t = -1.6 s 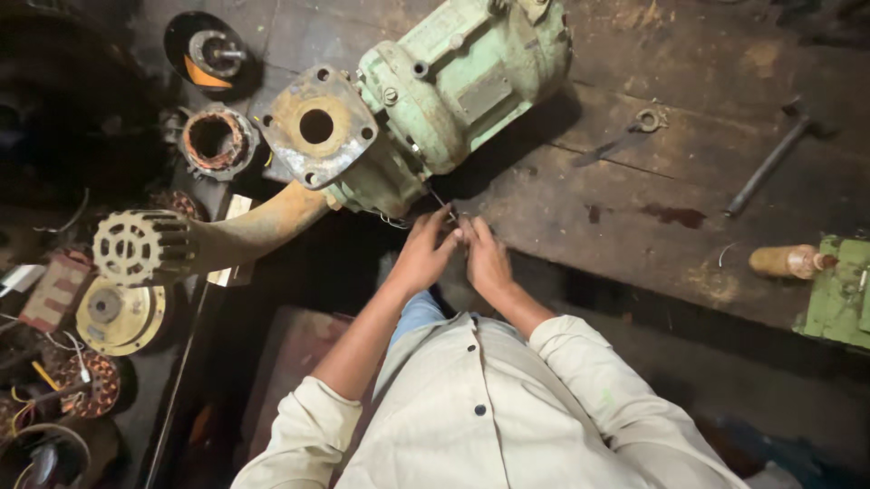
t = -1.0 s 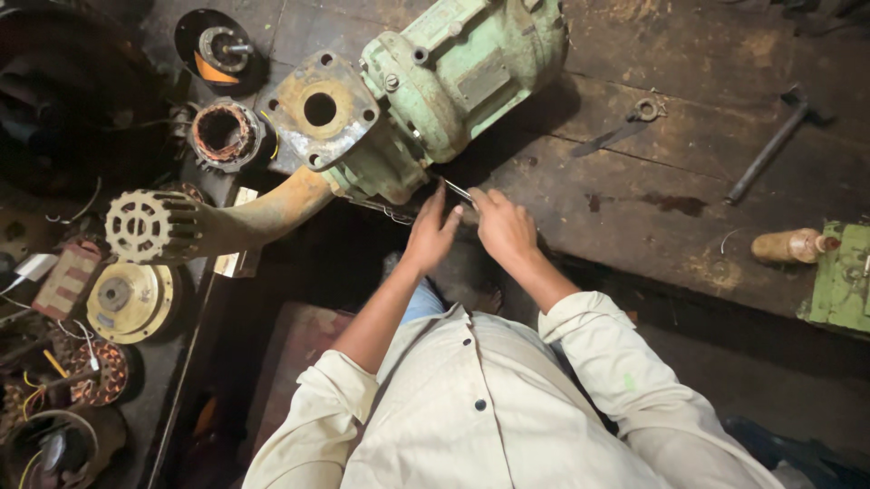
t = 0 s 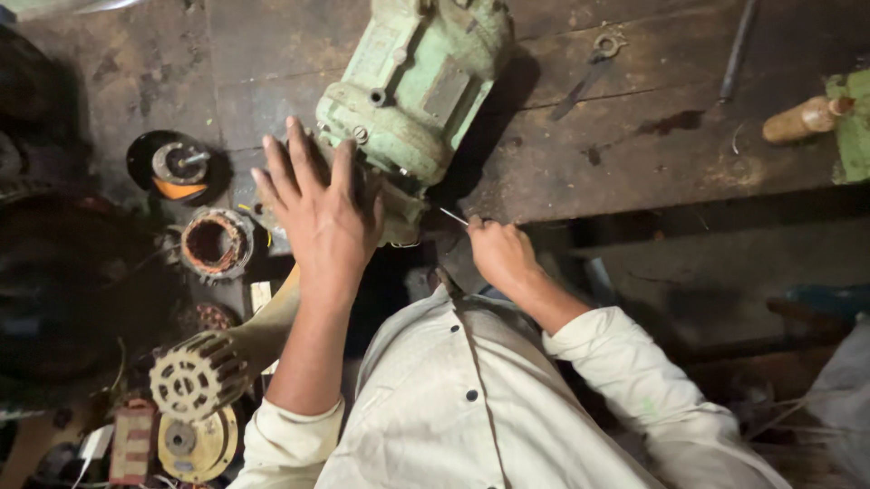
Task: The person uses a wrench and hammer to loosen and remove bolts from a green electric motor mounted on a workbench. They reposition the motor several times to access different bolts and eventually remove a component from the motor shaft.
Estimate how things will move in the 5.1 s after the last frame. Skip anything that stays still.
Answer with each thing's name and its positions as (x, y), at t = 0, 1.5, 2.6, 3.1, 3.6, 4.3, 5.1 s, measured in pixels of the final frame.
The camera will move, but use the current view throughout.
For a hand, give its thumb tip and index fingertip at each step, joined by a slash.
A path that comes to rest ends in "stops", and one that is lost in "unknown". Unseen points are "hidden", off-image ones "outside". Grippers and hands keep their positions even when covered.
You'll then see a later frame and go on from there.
silver ring wrench: (462, 221) (459, 214) (482, 223) (481, 210) (478, 218) (472, 217) (472, 227)
left hand: (381, 188)/(348, 140) (371, 193)/(335, 129) (326, 157)/(299, 114) (335, 159)/(306, 119) (338, 154)/(302, 110) (334, 156)/(303, 118) (338, 167)/(300, 119)
right hand: (481, 236)/(482, 233) (474, 233)/(472, 211) (503, 233)/(490, 219) (503, 221)/(489, 208) (498, 228)/(490, 217) (487, 232)/(488, 228) (490, 252)/(502, 254)

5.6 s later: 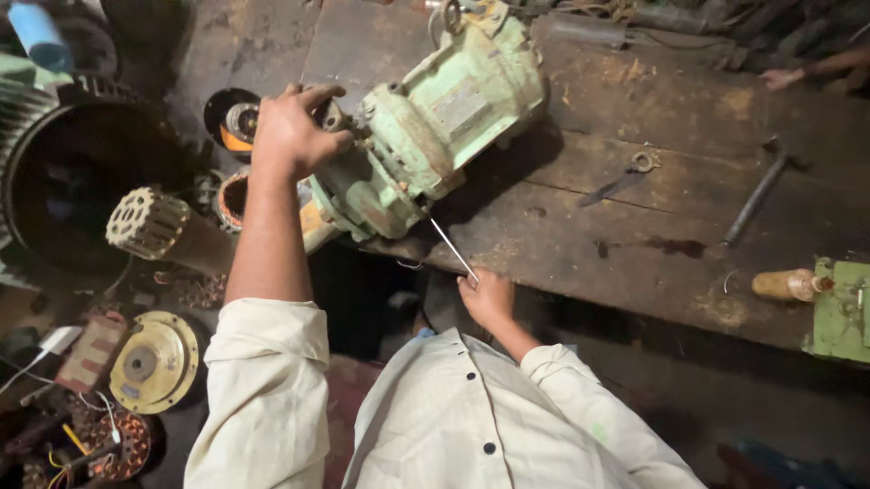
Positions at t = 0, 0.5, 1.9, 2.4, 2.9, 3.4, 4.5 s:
silver ring wrench: (453, 247) (454, 246) (450, 243) (446, 247) (458, 246) (461, 247) (609, 178)
left hand: (345, 135)/(337, 84) (343, 149)/(333, 91) (346, 141)/(327, 93) (354, 154)/(334, 101) (356, 153)/(338, 102) (360, 150)/(337, 96) (389, 178)/(375, 114)
right hand: (459, 273)/(473, 284) (461, 276)/(476, 288) (463, 276)/(470, 278) (461, 279)/(473, 284) (474, 279)/(485, 278) (472, 270)/(482, 266) (611, 210)/(622, 211)

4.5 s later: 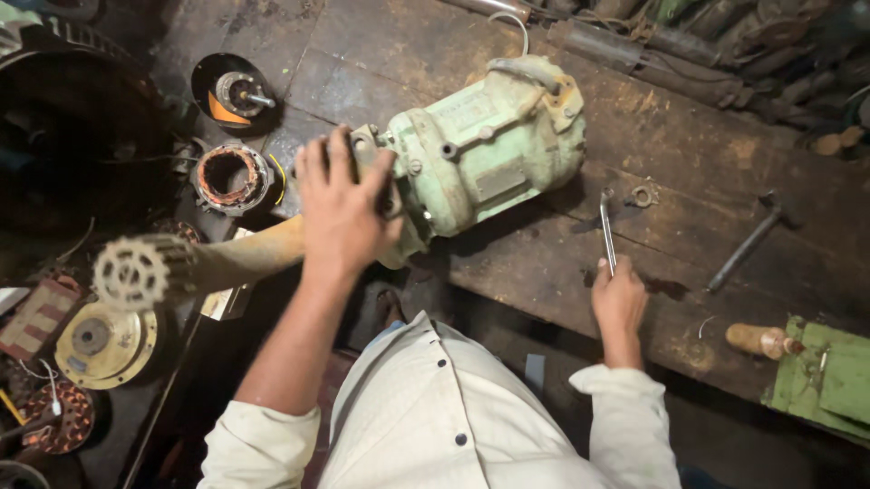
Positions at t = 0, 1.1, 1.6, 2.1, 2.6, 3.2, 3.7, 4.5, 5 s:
green motor pump with pipe: (442, 174) (440, 165) (399, 146) (372, 138) stops
silver ring wrench: (609, 242) (568, 259) stops
metal eye bolt: (642, 197) (634, 210) (507, 175) (414, 145) (410, 141) (408, 143) (410, 139) (415, 137) (402, 133)
left hand: (394, 209)/(393, 146) (385, 193)/(373, 165) (368, 186)/(360, 159) (360, 196)/(355, 162) stops
right hand: (600, 262)/(610, 265) (620, 212)/(653, 189) (521, 175)/(522, 152) (426, 160)/(403, 136) (422, 177)/(395, 139) (412, 150)/(405, 124) (406, 145)/(410, 122) (404, 138)/(432, 121) (403, 156)/(398, 120)

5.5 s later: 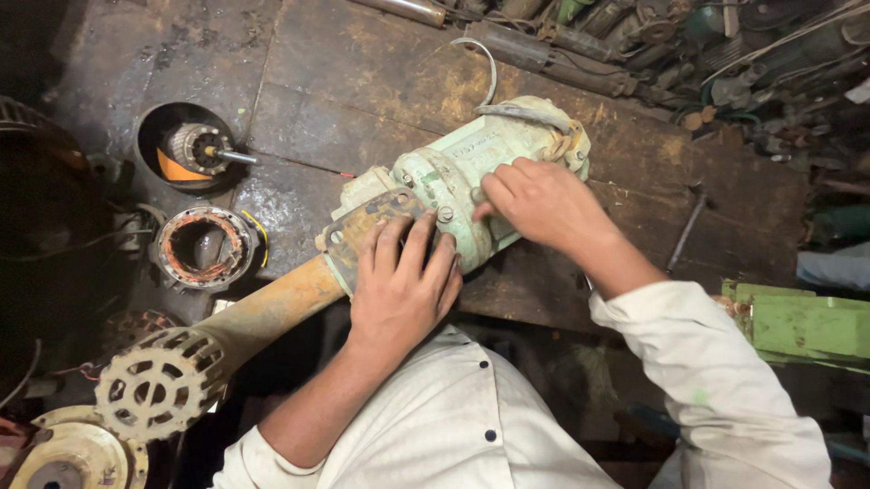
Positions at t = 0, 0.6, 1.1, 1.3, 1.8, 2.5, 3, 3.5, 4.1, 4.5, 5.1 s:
green motor pump with pipe: (451, 200) (452, 201) (458, 207) (455, 206) (490, 215) (514, 221) (507, 221) (498, 227) (483, 234) (490, 239) (510, 246)
silver ring wrench: (586, 276) (586, 276) (586, 276) (586, 276) (586, 276) (590, 233) (569, 239) stops
metal eye bolt: (480, 197) (482, 191) (489, 195) (489, 195) hidden hidden (520, 190) (504, 192) (488, 197) (496, 201) (510, 207)
steel hammer: (687, 232) (687, 232) (687, 232) (687, 232) (687, 232) (687, 232) (687, 232) (696, 213) (564, 259) (556, 278) (576, 287)
left hand: (452, 264)/(446, 233) (454, 264)/(446, 233) (453, 265)/(444, 234) (455, 262)/(446, 234) (523, 197)/(481, 196) (530, 188)/(516, 191) (513, 201)/(521, 187) (527, 186)/(484, 198) (502, 189)/(465, 205) (505, 193)/(477, 182) (493, 189)/(508, 156)
right hand: (470, 204)/(493, 186) (468, 199)/(492, 175) (531, 179)/(551, 151) (546, 168)/(571, 150) (583, 220)/(599, 206) (590, 248)/(594, 239) (647, 214)/(670, 206) (690, 195)/(686, 197) (567, 271)/(561, 266) (561, 297)/(553, 292) (579, 304)/(571, 298)

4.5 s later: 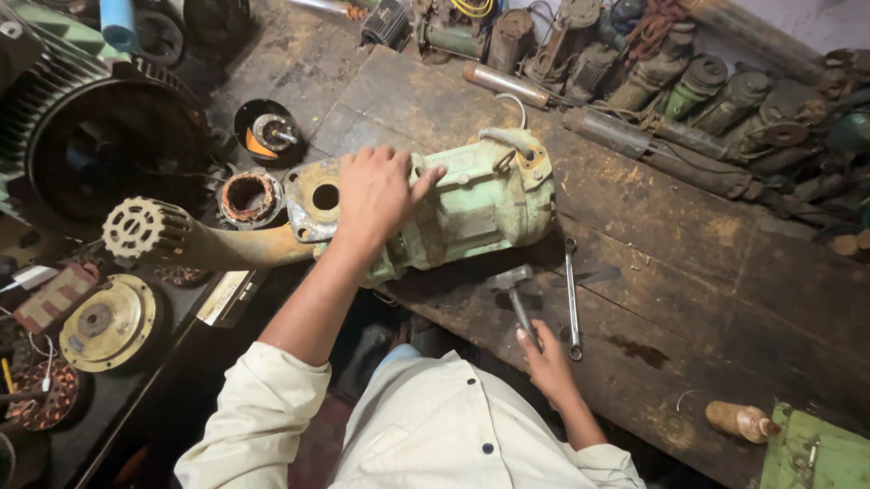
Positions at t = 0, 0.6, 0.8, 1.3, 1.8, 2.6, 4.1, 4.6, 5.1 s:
green motor pump with pipe: (417, 215) (413, 211) (414, 206) (406, 202) (402, 195) (409, 200) (413, 204) stops
steel hammer: (523, 316) (541, 332) (537, 325) (511, 311) (497, 308) (516, 289) (590, 266) (577, 266) (576, 271)
left hand: (429, 172)/(410, 158) (402, 153)/(423, 133) (428, 169)/(407, 158) (419, 171)/(432, 170) (421, 180)/(433, 179) (411, 181)/(404, 165) (409, 172)/(400, 170) stops
right hand: (520, 335)/(518, 332) (535, 348)/(534, 345) (530, 344)/(531, 340) (502, 330)/(503, 321) (488, 327)/(493, 319) (512, 295)/(509, 281) (577, 264)/(573, 269) (560, 262)/(556, 265) (559, 261)/(554, 262)

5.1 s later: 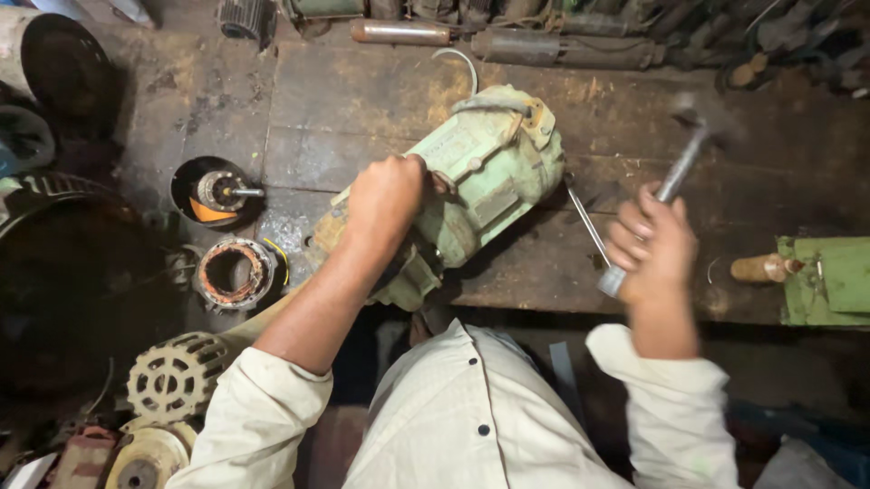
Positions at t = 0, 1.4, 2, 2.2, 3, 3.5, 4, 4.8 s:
green motor pump with pipe: (438, 208) (439, 207) (438, 207) (437, 200) (459, 195) (454, 196) (440, 206) (471, 192)
steel hammer: (662, 201) (586, 234) (591, 216) (526, 256) (669, 190) (600, 215) (604, 221) (668, 238)
left hand: (416, 173)/(407, 177) (407, 172)/(405, 178) (406, 173)/(405, 176) (407, 171)/(402, 176) (495, 128)/(525, 96) (479, 135)/(520, 98) (469, 139)/(509, 106) (421, 259)/(430, 241)
right hand: (633, 198)/(627, 201) (574, 241)/(565, 230) (561, 225)/(559, 223) (520, 262)/(517, 258) (650, 201)/(645, 193) (586, 224)/(582, 216) (575, 218)/(573, 216) (651, 246)/(657, 230)

